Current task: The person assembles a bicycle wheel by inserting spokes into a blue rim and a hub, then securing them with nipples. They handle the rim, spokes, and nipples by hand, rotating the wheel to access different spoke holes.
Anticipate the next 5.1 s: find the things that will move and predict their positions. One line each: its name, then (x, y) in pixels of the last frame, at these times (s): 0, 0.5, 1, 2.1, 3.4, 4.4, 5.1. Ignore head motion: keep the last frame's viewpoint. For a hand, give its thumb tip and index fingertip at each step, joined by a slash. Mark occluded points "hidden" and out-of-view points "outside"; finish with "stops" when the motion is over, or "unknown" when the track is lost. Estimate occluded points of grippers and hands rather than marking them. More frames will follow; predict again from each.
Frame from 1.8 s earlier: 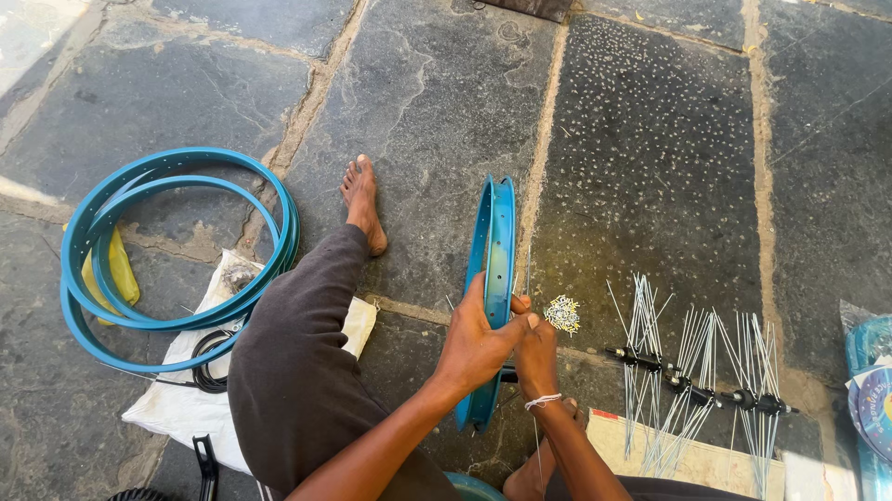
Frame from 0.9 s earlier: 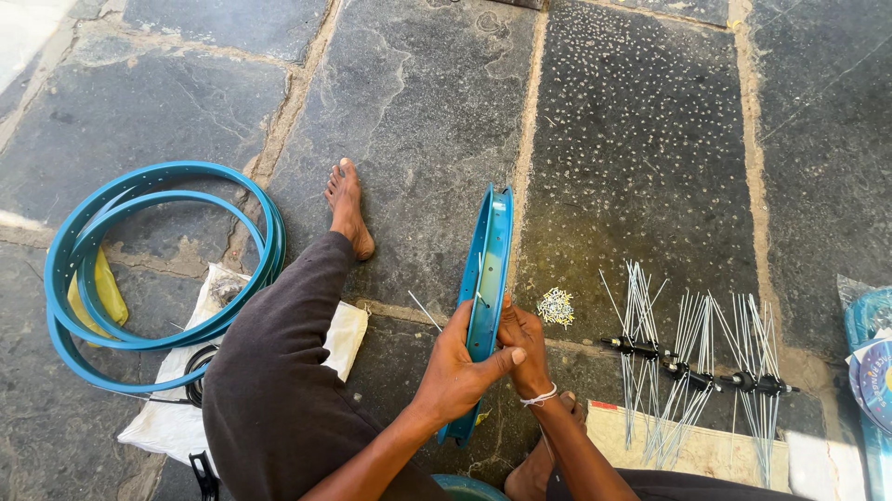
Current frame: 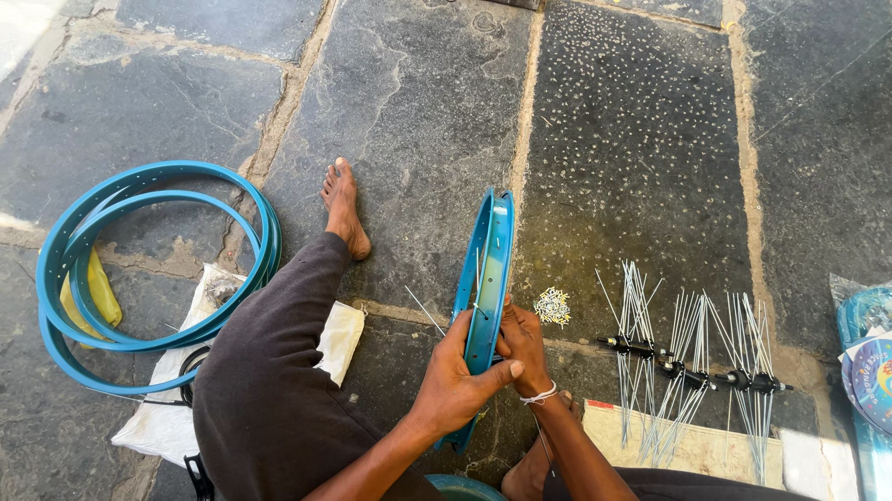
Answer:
blue wheel rim: (479, 317) (481, 322) (470, 310) (472, 306) (475, 335) stops
black hub with spokes: hidden hidden (493, 338) hidden (444, 343) stops
left hand: (519, 369)/(504, 308) (503, 349)/(511, 347) (499, 339)/(505, 337) (503, 318)/(506, 316) (539, 348)/(542, 342) stops
right hand: (508, 298)/(495, 336) (527, 292)/(503, 333) (526, 326)/(531, 323) (556, 340)/(569, 336) (541, 246)/(525, 237) (504, 256)/(542, 253) (527, 227)/(573, 247)

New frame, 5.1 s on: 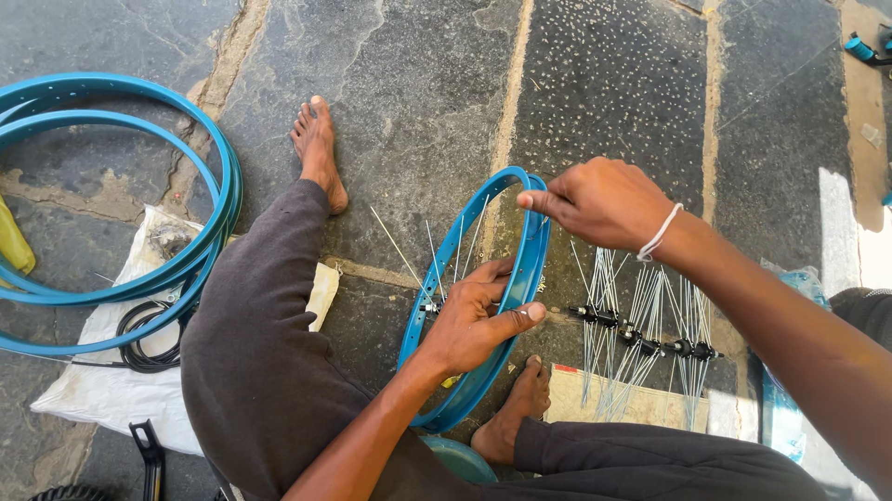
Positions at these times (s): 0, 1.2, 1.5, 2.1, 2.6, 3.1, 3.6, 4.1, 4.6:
blue wheel rim: (474, 299) (453, 302) stops
left hand: (541, 313)/(535, 312) (540, 288)/(528, 292) (540, 288)/(527, 291) (546, 290)/(535, 291) (546, 291)/(530, 302) (546, 288)/(532, 298) (543, 295)/(523, 306) (537, 293)/(523, 304) (537, 301)/(527, 298)
right hand: (529, 198)/(568, 223) (565, 283)/(549, 274) (555, 291)/(539, 281) (536, 290)/(504, 238) (532, 295)/(499, 241) (525, 294)/(500, 240) (525, 308)/(546, 274) (531, 300)/(565, 295) (546, 228)/(569, 239)

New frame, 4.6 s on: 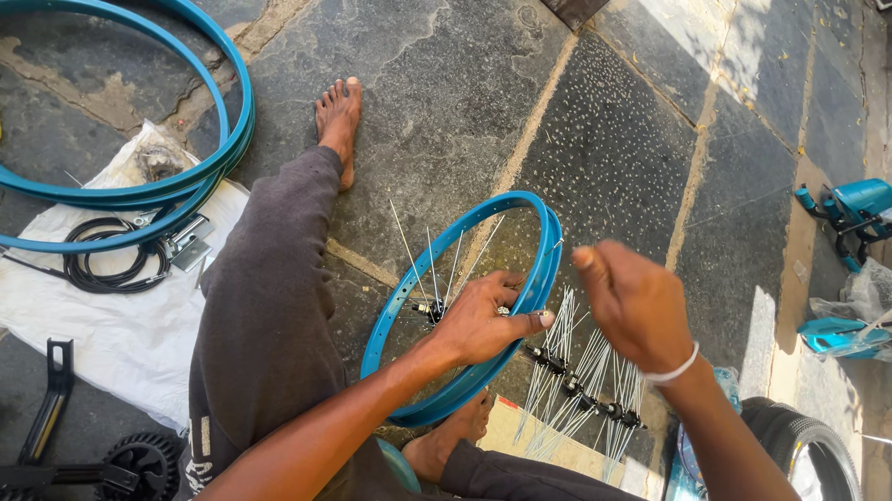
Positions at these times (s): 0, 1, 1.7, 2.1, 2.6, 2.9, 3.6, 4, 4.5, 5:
blue wheel rim: (463, 308) (495, 269) (478, 254) (476, 257) (476, 255) (476, 259) (463, 263) (462, 260) (474, 261) (462, 259)
black hub with spokes: (436, 312) (500, 276) (431, 260) (438, 267) (446, 264) (459, 274) (445, 274) (427, 258) (451, 269) (412, 255)
left hand: (548, 323)/(533, 320) (495, 307)/(481, 241) (449, 313)/(435, 279) (453, 314)/(438, 279) (452, 307)/(436, 274) (457, 311)/(444, 279) (435, 316)/(451, 272) (427, 310)/(446, 268) (456, 315)/(440, 250) (442, 308)/(436, 248)
right hand: (576, 260)/(590, 276) (438, 309)/(449, 306) (393, 297)/(400, 296) (410, 296)/(408, 308) (411, 303)/(416, 297) (456, 293)/(439, 277) (439, 291)/(413, 294) (391, 310)/(403, 301) (399, 298)/(401, 268) (362, 299)/(372, 287)

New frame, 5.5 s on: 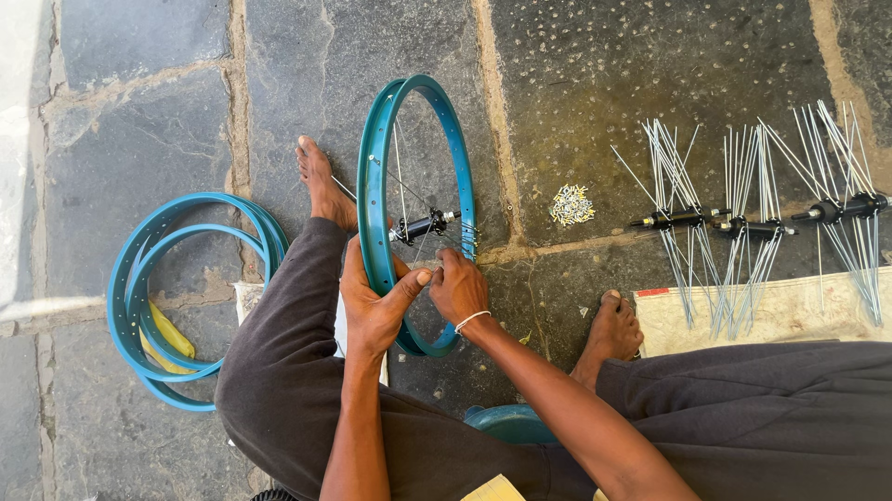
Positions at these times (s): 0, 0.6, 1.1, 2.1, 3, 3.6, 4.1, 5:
blue wheel rim: (417, 214) (413, 214) (415, 215) (410, 215) (410, 199) (424, 210) (409, 218) (401, 256)
black hub with spokes: (421, 225) (418, 227) (419, 227) (418, 224) (416, 184) (421, 175) (412, 225) (408, 251)
left hand: (431, 270)/(391, 226) (428, 270)/(389, 228) (427, 269)/(390, 227) (426, 271)/(386, 226) (411, 248)/(374, 213) (434, 279)/(404, 263) (372, 218)/(376, 220) (347, 249)/(374, 248)
right hand: (439, 271)/(443, 254) (443, 270)/(447, 248) (441, 268)/(446, 248) (471, 247)/(469, 243) (451, 244)/(449, 245) (446, 232)/(451, 222) (431, 287)/(433, 285) (427, 315)/(435, 311)

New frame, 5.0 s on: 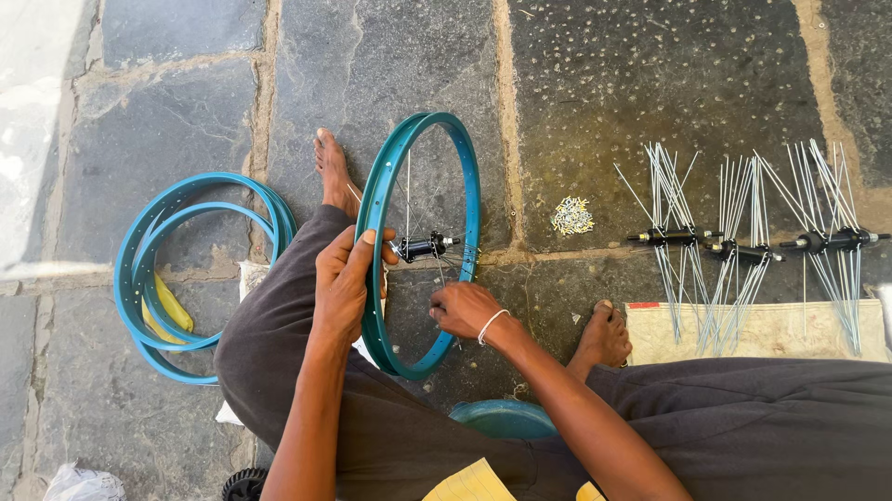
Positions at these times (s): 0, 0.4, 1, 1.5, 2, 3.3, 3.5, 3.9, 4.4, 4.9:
blue wheel rim: (417, 245) (419, 255) (437, 264) (448, 269) (450, 266) (447, 266) (447, 268) stops
black hub with spokes: (421, 246) (424, 254) (435, 286) (462, 275) stops
left hand: (368, 232)/(392, 236) (374, 247)/(399, 251) (402, 288)/(392, 247) (422, 315)/(421, 280) (420, 318)/(429, 272) (328, 250)/(341, 245) (368, 191)/(372, 203) (439, 186)/(399, 193) (432, 182)/(397, 194) (427, 180)/(386, 203)
right hand: (431, 313)/(438, 311) (450, 240)/(448, 229) (446, 243)/(445, 264) (448, 238)/(448, 261) (451, 236)/(447, 260) (442, 238)/(446, 265) stops

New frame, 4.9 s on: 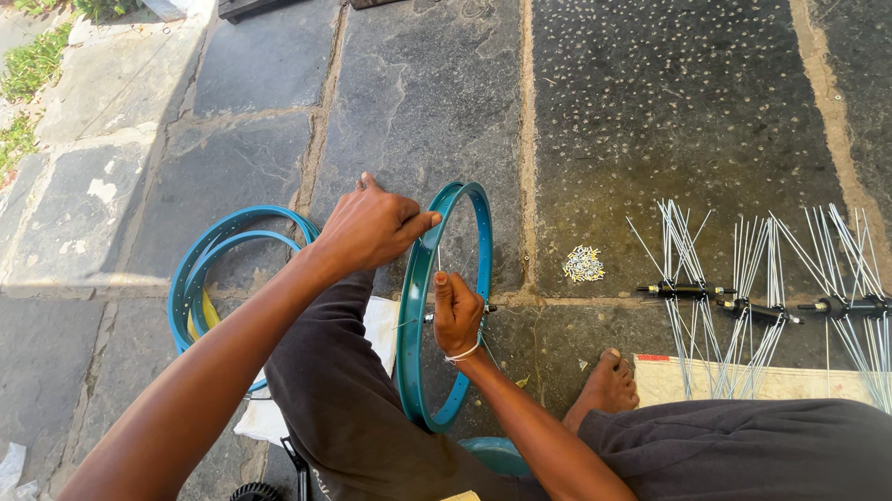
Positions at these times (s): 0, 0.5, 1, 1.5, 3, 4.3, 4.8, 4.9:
blue wheel rim: (445, 306) (444, 307) (444, 308) (442, 304) (420, 241) (341, 255) stops
black hub with spokes: (459, 313) (459, 314) (460, 314) (459, 311) (597, 265) (499, 326) (510, 336) (507, 328)
left hand: (435, 219)/(400, 235) (435, 224)/(406, 231) (433, 223)/(404, 230) (429, 220)/(406, 231) (344, 247)/(341, 257) (536, 267)/(516, 228) (514, 302)/(487, 234) (514, 293)/(477, 235)
right hand: (441, 275)/(446, 300) (443, 277)/(444, 302) (443, 277)/(446, 303) (442, 275)/(445, 300) (680, 134)/(663, 216) (546, 234)/(538, 293) (497, 255)/(506, 309) (491, 254)/(503, 307)

